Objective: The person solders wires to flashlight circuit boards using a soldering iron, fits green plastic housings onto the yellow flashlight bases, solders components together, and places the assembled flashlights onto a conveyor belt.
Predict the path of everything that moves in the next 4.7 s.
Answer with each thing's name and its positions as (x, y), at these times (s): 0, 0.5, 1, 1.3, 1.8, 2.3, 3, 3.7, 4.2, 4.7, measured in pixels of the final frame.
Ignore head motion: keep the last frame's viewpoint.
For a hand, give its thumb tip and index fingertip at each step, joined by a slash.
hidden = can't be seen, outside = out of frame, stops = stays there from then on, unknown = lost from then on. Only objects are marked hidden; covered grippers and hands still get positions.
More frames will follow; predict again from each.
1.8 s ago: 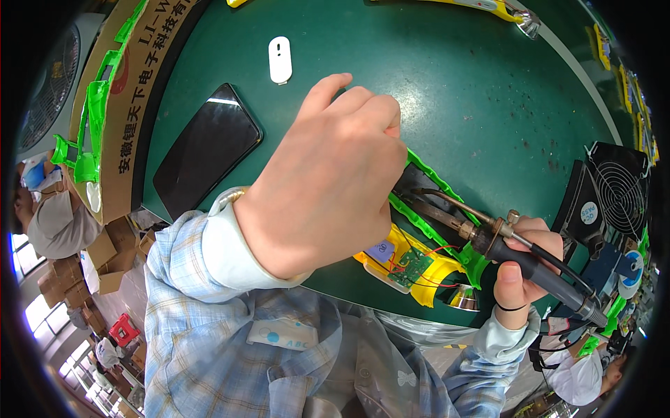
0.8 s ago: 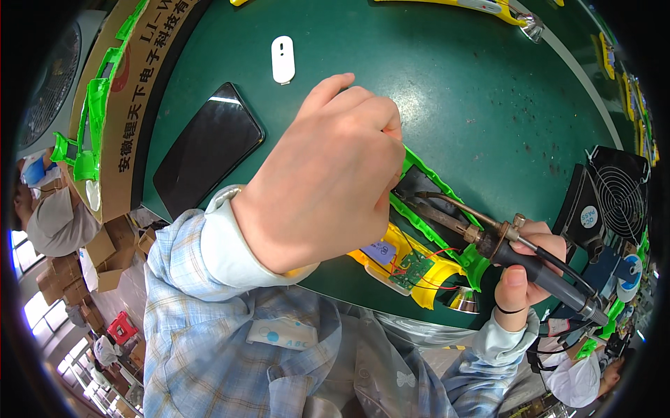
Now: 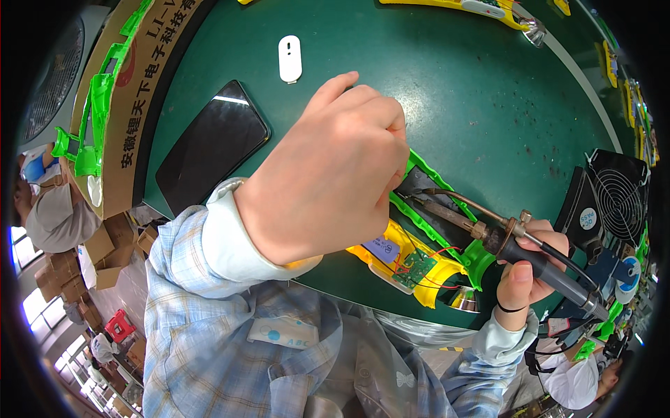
soldering iron: (518, 254) (518, 254) (514, 255) (509, 252) (519, 257) (519, 251) (536, 243) (579, 223) (583, 218) (586, 229)
green flashlight housing: (438, 213) (438, 213) (437, 215) (435, 211) (438, 215) (435, 214) (435, 216) (457, 226) (461, 216) (447, 214)
left hand: (372, 175)/(381, 178) (371, 175)/(378, 181) (371, 175)/(377, 180) (372, 175)/(379, 181) (374, 175)/(378, 181) (375, 178)/(376, 182) (373, 176)/(375, 181) (443, 200)/(450, 176) (464, 198)/(444, 161) (392, 131)/(402, 111)
right hand: (513, 274)/(521, 239) (507, 273)/(518, 239) (501, 272)/(512, 238) (497, 272)/(512, 238) (515, 272)/(520, 237) (517, 271)/(523, 236) (550, 268)/(550, 234) (575, 216)/(579, 203) (579, 205)/(577, 192) (584, 224)/(585, 205)

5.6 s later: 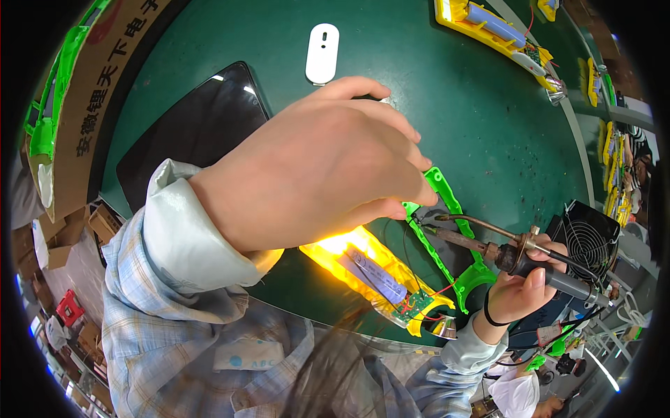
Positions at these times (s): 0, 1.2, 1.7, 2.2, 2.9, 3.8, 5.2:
soldering iron: (526, 265) (529, 264) (528, 264) (529, 265) (540, 270) (570, 236) (561, 224)
green flashlight housing: (447, 238) (445, 238) (446, 237) (446, 239) (446, 240) (453, 268) (507, 380)
yellow flashlight base: (377, 278) (377, 278) (377, 278) (377, 278) (377, 278) (377, 278) (517, 312)
right hand: (539, 275)/(531, 255) (543, 267)/(533, 251) (543, 271)/(532, 252) (543, 270)/(532, 253) (553, 277)/(542, 256) (574, 227)/(569, 218) (558, 212)/(551, 205)

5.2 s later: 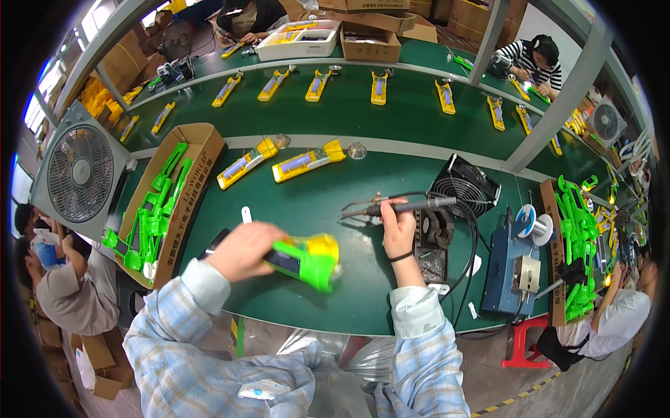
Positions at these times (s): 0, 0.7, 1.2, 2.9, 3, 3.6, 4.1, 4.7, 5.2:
soldering iron: (401, 207) (395, 247) (396, 244) (400, 236) (399, 236) (397, 238) (397, 240) (397, 228) (472, 248)
green flashlight housing: (293, 261) (443, 128) stops
yellow flashlight base: (309, 249) (433, 135) stops
yellow flashlight base: (378, 88) (378, 88) (397, 78) (373, 190) stops
yellow flashlight base: (316, 86) (316, 86) (316, 86) (334, 143) (329, 156) (288, 195) stops
yellow flashlight base: (273, 85) (273, 85) (273, 85) (273, 85) (273, 85) (273, 85) (293, 82) (296, 95) (325, 233)
left hand: (271, 265)/(284, 237) (424, 136)/(417, 116) (391, 101)/(372, 96) (318, 159)/(312, 135) (309, 175)/(304, 150) (283, 143)/(278, 127) (298, 97)/(276, 97) (281, 104)/(278, 115) (301, 272)/(307, 263)
right hand: (384, 204)/(384, 205) (370, 239)/(375, 238) (367, 239)/(371, 237) (373, 236)/(375, 233) (373, 236)/(375, 234) (373, 239)/(376, 236) (372, 237)/(377, 235) (376, 229)/(379, 227) (491, 250)/(487, 233)

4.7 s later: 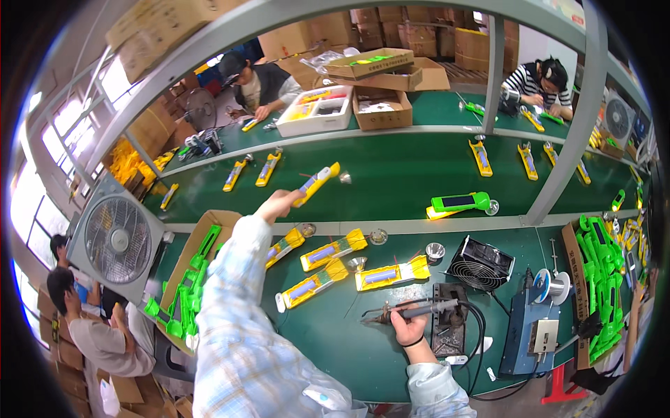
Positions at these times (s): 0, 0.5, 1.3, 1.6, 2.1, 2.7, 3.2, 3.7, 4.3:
soldering iron: (412, 310) (475, 332) (468, 382) (466, 385) (450, 394) (439, 406) (431, 402) (423, 403) (422, 403)
yellow flashlight base: (315, 184) (345, 324) (360, 357) (361, 356) (366, 370) (371, 369) stops
left hand: (301, 196)/(300, 204) (325, 355)/(331, 345) (355, 340)/(358, 331) (365, 357)/(368, 353) (367, 377)/(367, 371) (364, 375)/(362, 370) (364, 372)/(362, 369) stops
right hand: (393, 313)/(396, 311) (492, 333)/(489, 319) (480, 380)/(473, 378) (473, 384)/(469, 380) (458, 396)/(456, 389) (451, 409)/(447, 400) (435, 406)/(440, 397) (423, 404)/(432, 399) (423, 404)/(430, 399)

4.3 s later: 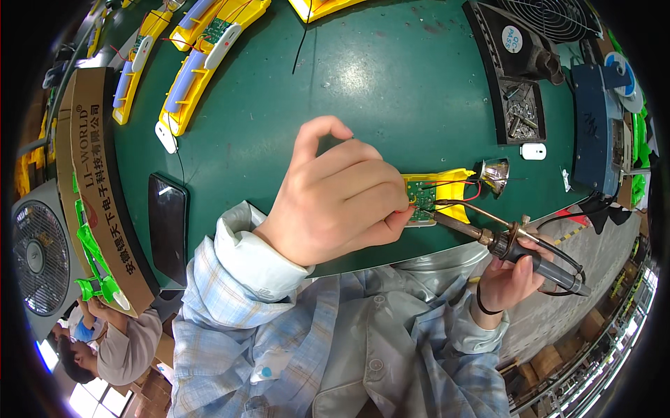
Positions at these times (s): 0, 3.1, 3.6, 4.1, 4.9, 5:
soldering iron: (518, 253) (515, 266) (513, 265) (573, 315) (570, 316) (576, 303)
left hand: (390, 202)/(390, 205) (389, 198)/(388, 206) (388, 200)/(386, 205) (125, 329)/(97, 291) outside outside
right hand: (528, 261)/(524, 240) (521, 288)/(522, 258) (523, 292)/(524, 259) (583, 336)/(587, 314) (579, 334)/(585, 308) (584, 319)/(587, 291)

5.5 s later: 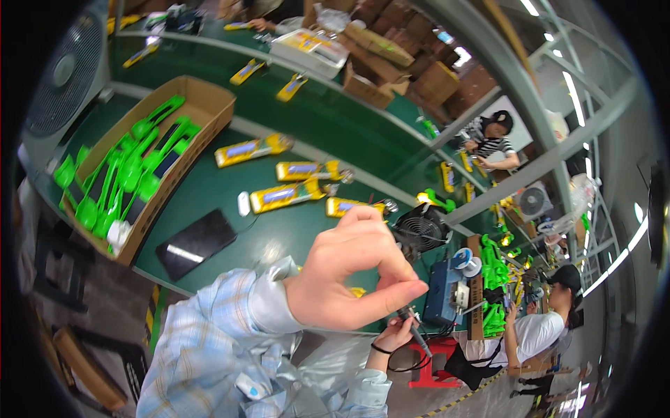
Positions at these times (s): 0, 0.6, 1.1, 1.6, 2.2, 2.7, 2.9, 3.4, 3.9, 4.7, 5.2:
soldering iron: (408, 319) (404, 326) (401, 322) (410, 333) (410, 333) (407, 328) (408, 330) (408, 330) (404, 325) (402, 320) (401, 317)
left hand: (405, 287)/(400, 281) (384, 239)/(386, 243) (415, 260)/(407, 267) (412, 259)/(404, 265) (391, 253)/(405, 252) (402, 242)/(402, 237) (403, 242)/(397, 236) (404, 241)/(386, 233) (407, 231)/(418, 207) (378, 264)/(393, 271) (133, 320)/(137, 325)

